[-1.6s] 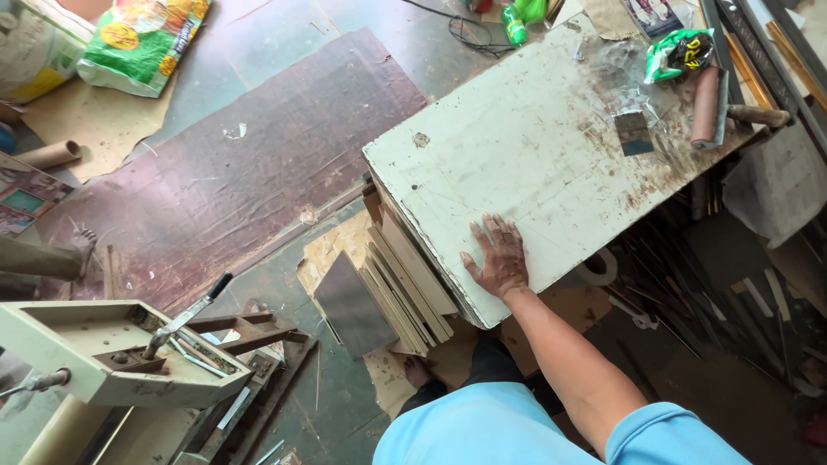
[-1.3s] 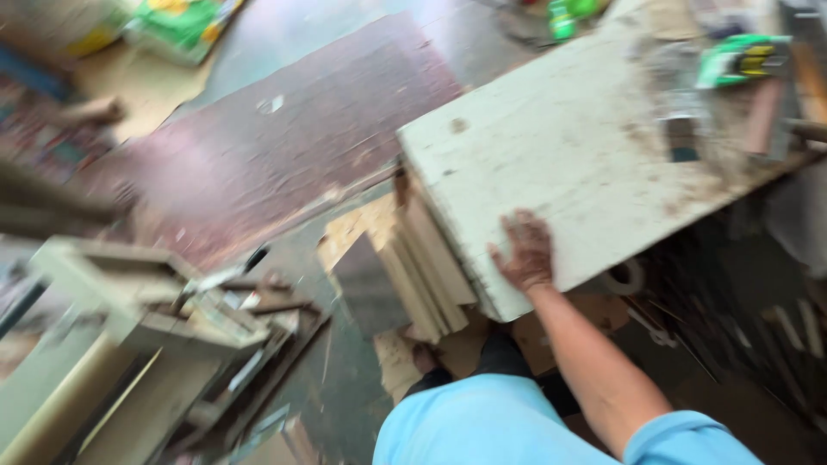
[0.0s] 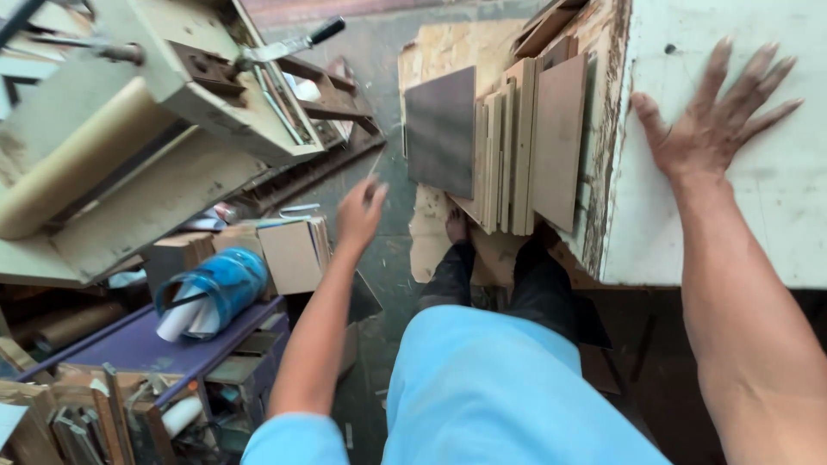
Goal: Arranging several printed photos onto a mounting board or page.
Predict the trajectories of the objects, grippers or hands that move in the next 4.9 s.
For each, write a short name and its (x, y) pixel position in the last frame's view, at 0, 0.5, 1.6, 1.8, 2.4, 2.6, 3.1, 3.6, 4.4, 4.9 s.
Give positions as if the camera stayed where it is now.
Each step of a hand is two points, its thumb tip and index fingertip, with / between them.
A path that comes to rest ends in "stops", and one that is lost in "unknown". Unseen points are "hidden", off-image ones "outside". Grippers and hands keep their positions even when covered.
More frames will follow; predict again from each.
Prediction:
small dark-backed photo board: (442, 133) (434, 125) (429, 166) (441, 163) (461, 151) (462, 151) (461, 153) (460, 154) stops
left hand: (385, 191)/(377, 179) (493, 85)/(457, 81) (423, 187)/(414, 182) (444, 194)/(431, 187) (513, 177)/(470, 155) (517, 168)/(471, 146) (505, 163)/(471, 145) (518, 158)/(478, 138) (476, 187)/(465, 187) (351, 320)/(350, 322)
right hand: (641, 100)/(725, 46) (678, 78)/(738, 12) (688, 99)/(729, 57) (698, 107)/(728, 70) (681, 82)/(672, 90) (704, 94)/(702, 114) (712, 112)/(717, 106) (714, 102)/(709, 121) unknown

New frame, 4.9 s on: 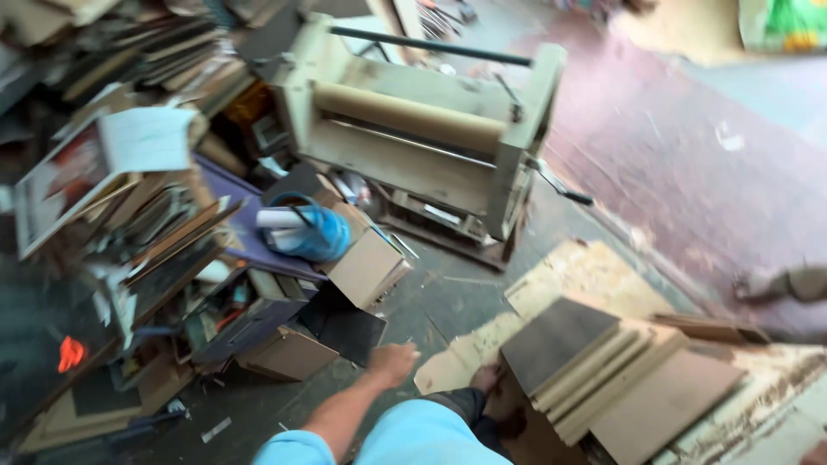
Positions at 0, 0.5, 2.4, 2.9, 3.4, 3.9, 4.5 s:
left hand: (417, 353)/(409, 353) (351, 333)/(344, 336) (489, 202)/(481, 188) (519, 194)/(496, 195) (634, 152)/(621, 164) (419, 14)/(394, 16) (377, 61)/(352, 84)

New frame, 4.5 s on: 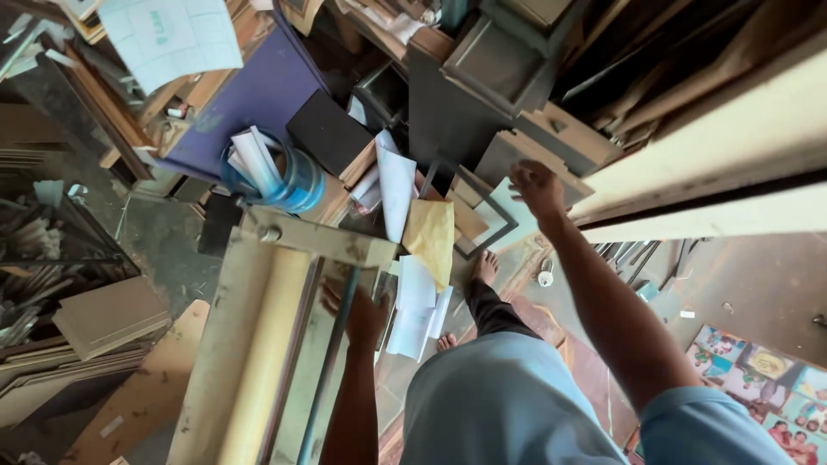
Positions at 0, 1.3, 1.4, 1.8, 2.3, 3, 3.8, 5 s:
dark grey picture frame: (498, 62) outside outside outside outside outside stops
small dark backing board: (476, 106) (476, 106) (476, 106) (476, 106) (476, 106) (503, 78) (506, 73) hidden
left hand: (388, 292)/(340, 272) (397, 286)/(376, 299) (397, 285)/(376, 299) (396, 288)/(373, 297) (395, 287)/(374, 303) (396, 285)/(369, 292) stops
right hand: (508, 171)/(516, 163) (585, 3)/outside outside (528, 38)/outside (518, 20)/outside (525, 71)/(569, 42) (535, 67)/(557, 68) unknown

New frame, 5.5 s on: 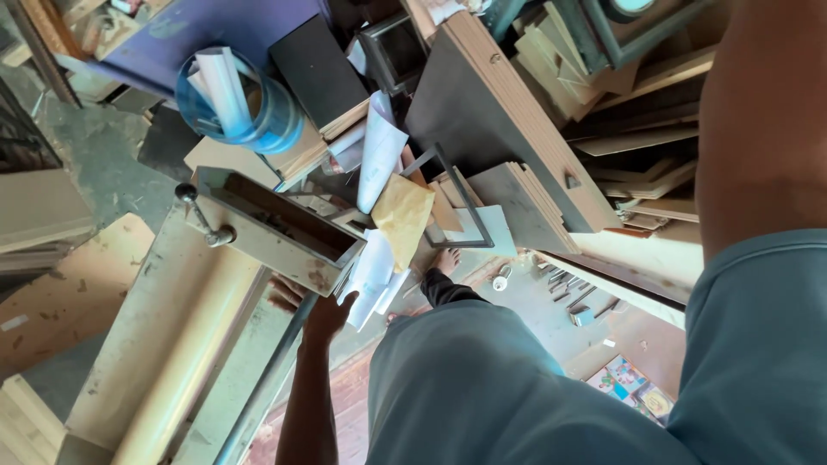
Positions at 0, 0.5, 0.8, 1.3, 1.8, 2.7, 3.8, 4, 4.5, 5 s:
large mounting board with dark and brown faces: hidden hidden hidden hidden hidden (517, 145) (493, 135) (494, 134) (489, 139) (476, 136)
large dark backing board: (478, 129) (478, 129) (478, 129) (478, 129) (478, 129) (441, 169) (454, 153) stops
left hand: (357, 295)/(332, 294) (357, 293)/(325, 278) (358, 295)/(327, 293) (359, 295)/(334, 280) (360, 297)/(333, 295) (365, 296)/(323, 267) (361, 297)/(333, 285) (361, 297)/(334, 282) (362, 297)/(338, 278) (362, 298)/(333, 298)

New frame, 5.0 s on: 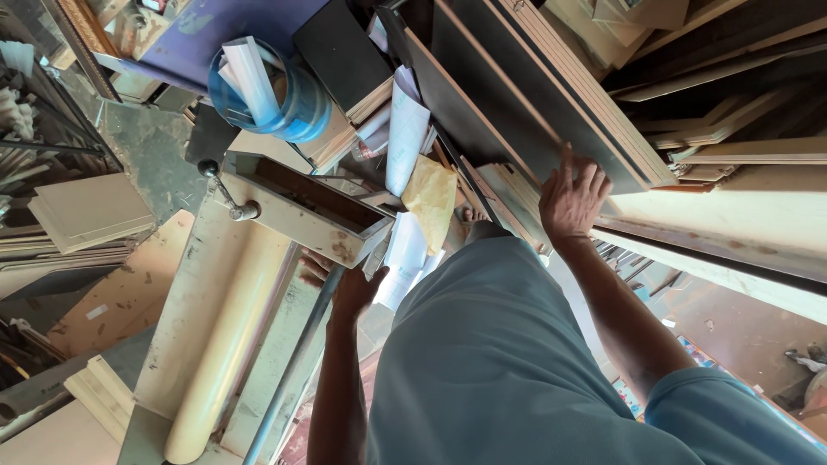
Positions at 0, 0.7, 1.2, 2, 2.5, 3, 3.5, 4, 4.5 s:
large mounting board with dark and brown faces: (498, 90) (512, 99) (616, 204) (680, 425) (601, 363) (569, 457) outside (483, 439) (471, 451)
left hand: (388, 270)/(361, 273) (388, 268)/(358, 273) (390, 268)/(362, 250) (394, 322)/(385, 315) (427, 403)/(425, 398) outside outside (440, 462)/(428, 448) (468, 455)/(470, 433)
right hand: (555, 171)/(571, 142) (562, 161)/(581, 159) (673, 255)/(698, 258) outside (686, 438)/(682, 433) outside outside (598, 429)/(581, 417) (540, 435)/(537, 429)

